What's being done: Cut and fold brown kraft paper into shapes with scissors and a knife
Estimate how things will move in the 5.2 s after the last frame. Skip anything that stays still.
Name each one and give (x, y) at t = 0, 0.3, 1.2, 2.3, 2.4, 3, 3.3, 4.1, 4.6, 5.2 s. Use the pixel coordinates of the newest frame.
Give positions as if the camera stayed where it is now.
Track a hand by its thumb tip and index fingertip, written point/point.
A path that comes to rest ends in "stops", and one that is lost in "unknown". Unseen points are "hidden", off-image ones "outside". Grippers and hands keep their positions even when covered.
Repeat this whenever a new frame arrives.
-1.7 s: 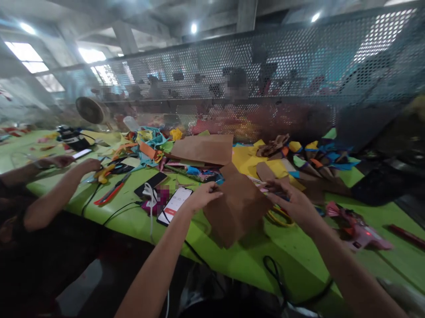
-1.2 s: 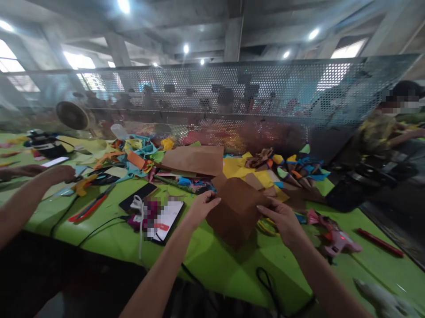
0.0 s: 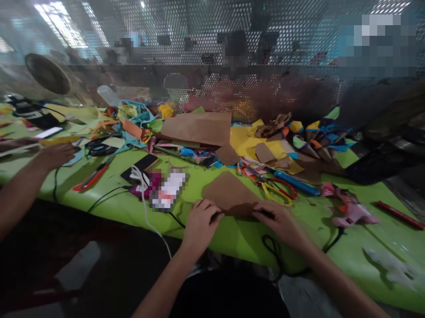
left hand: (221, 214)/(223, 214) (216, 213)/(219, 206) (212, 220)/(221, 205) (215, 226)/(224, 207) (216, 226)/(224, 207) (218, 224)/(224, 204) (219, 225)/(224, 204) (226, 231)/(230, 209) (236, 233)/(235, 212) (248, 246)/(246, 214)
right hand: (254, 212)/(252, 215) (250, 205)/(253, 212) (252, 207)/(251, 210) (248, 204)/(255, 215) (248, 203)/(255, 213) (248, 202)/(256, 213) (247, 203)/(253, 210) (256, 205)/(252, 200) stops

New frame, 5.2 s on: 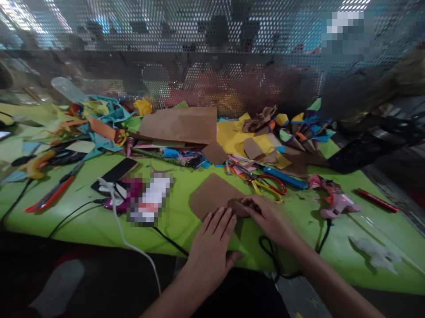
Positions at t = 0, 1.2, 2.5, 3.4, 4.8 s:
brown kraft paper piece with rounded corners: (216, 196) (220, 200) (220, 199) (223, 200) (224, 184)
left hand: (242, 251)/(237, 217) (212, 246)/(217, 219) (207, 239)/(212, 216) (197, 223)/(190, 216) (233, 207)/(234, 199)
right hand: (247, 205)/(242, 204) (262, 233)/(247, 218) (256, 217)/(244, 214) (259, 219)/(250, 221) (240, 215)/(240, 222)

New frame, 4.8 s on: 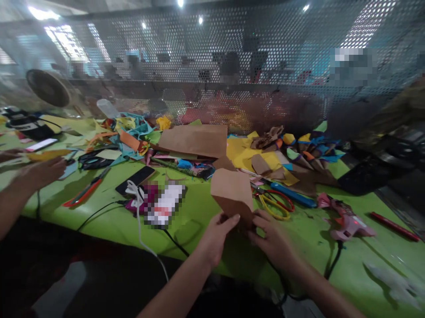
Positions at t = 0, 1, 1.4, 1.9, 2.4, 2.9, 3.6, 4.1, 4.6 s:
brown kraft paper piece with rounded corners: (233, 195) (229, 187) (231, 185) (237, 189) (246, 206) (249, 215) (240, 206) (231, 199) (223, 187)
scissors with yellow and red handles: (270, 200) (270, 200) (270, 200) (270, 200) (270, 200) (270, 200) (270, 200) (270, 201) (280, 206)
left hand: (241, 216)/(242, 210) (237, 201)/(238, 200) (239, 200)/(239, 204) (222, 195)/(226, 194) (237, 205)/(235, 205) (235, 204)/(231, 212) (225, 200)/(219, 211) (217, 196)/(214, 205) (210, 189)/(211, 190)
right hand: (247, 226)/(247, 233) (246, 219)/(247, 205) (248, 217)/(249, 203) (255, 217)/(253, 207) (261, 205)/(253, 202) (264, 207)/(257, 202) (272, 204)/(264, 199) (281, 207)/(269, 194) (279, 213)/(272, 199)

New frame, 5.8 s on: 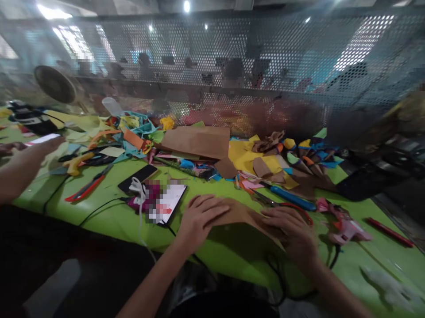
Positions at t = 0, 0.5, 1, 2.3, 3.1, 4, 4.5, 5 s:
brown kraft paper piece with rounded corners: (240, 218) (236, 229) (235, 222) (237, 222) (235, 220) (234, 220) (233, 219) (232, 216)
blue utility knife: (293, 198) (293, 198) (293, 198) (293, 198) (293, 198) (293, 198) (293, 198) (285, 195)
left hand: (210, 216)/(230, 208) (210, 249)/(226, 242) (213, 229)/(210, 234) (220, 239)/(237, 230) (247, 267)/(250, 238) (220, 253)/(231, 231) (218, 247)/(226, 227) (239, 250)/(247, 226)
right hand: (270, 224)/(263, 223) (270, 243)/(261, 242) (264, 233)/(265, 239) (259, 226)/(269, 237) (262, 243)/(253, 226) (273, 261)/(259, 242) (292, 223)/(283, 217) (294, 201)/(286, 192)

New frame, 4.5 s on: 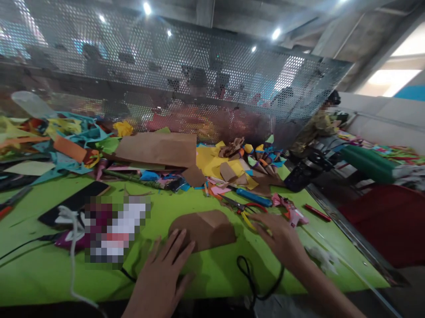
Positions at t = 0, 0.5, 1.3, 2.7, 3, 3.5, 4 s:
blue utility knife: (254, 197) (248, 195) (258, 230) (261, 248) (260, 249) (265, 241) (257, 236)
left hand: (189, 267)/(196, 241) (211, 263)/(217, 235) (216, 258)/(219, 228) unknown
right hand: (256, 222)/(248, 217) (256, 199)/(249, 192) (258, 237)/(250, 220) (262, 252)/(249, 235) (260, 254)/(247, 239) (266, 246)/(256, 229) (258, 240)/(250, 223)

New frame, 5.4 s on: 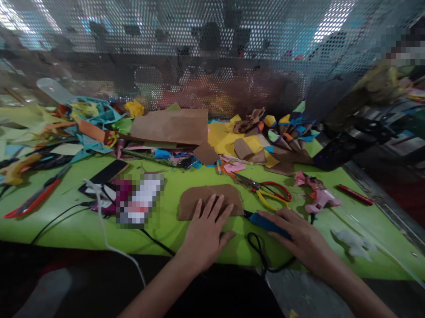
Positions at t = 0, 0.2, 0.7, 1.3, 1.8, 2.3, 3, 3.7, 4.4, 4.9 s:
brown kraft paper piece with rounded corners: (211, 201) (210, 201) (211, 201) (212, 201) (213, 202) (212, 202) (214, 203) (211, 204) (206, 189) (216, 165)
blue utility knife: (268, 225) (265, 227) (263, 232) (246, 230) (243, 233) (225, 230) (215, 232) (239, 197) hidden hidden
left hand: (234, 232)/(233, 205) (233, 231)/(233, 205) (235, 232)/(233, 205) (221, 218)/(225, 203) (211, 224)/(218, 206) (211, 226)/(217, 205) (201, 208)/(213, 197) (202, 206)/(208, 182) (198, 185)/(199, 178) (207, 165)/(208, 165)
right hand: (270, 229)/(258, 212) (268, 232)/(256, 214) (264, 235)/(252, 218) (252, 234)/(238, 218) (247, 236)/(235, 220) (230, 237)/(218, 220) (220, 238)/(210, 222) (235, 203)/(228, 187) (222, 167)/(219, 159) (225, 166)/(224, 165)

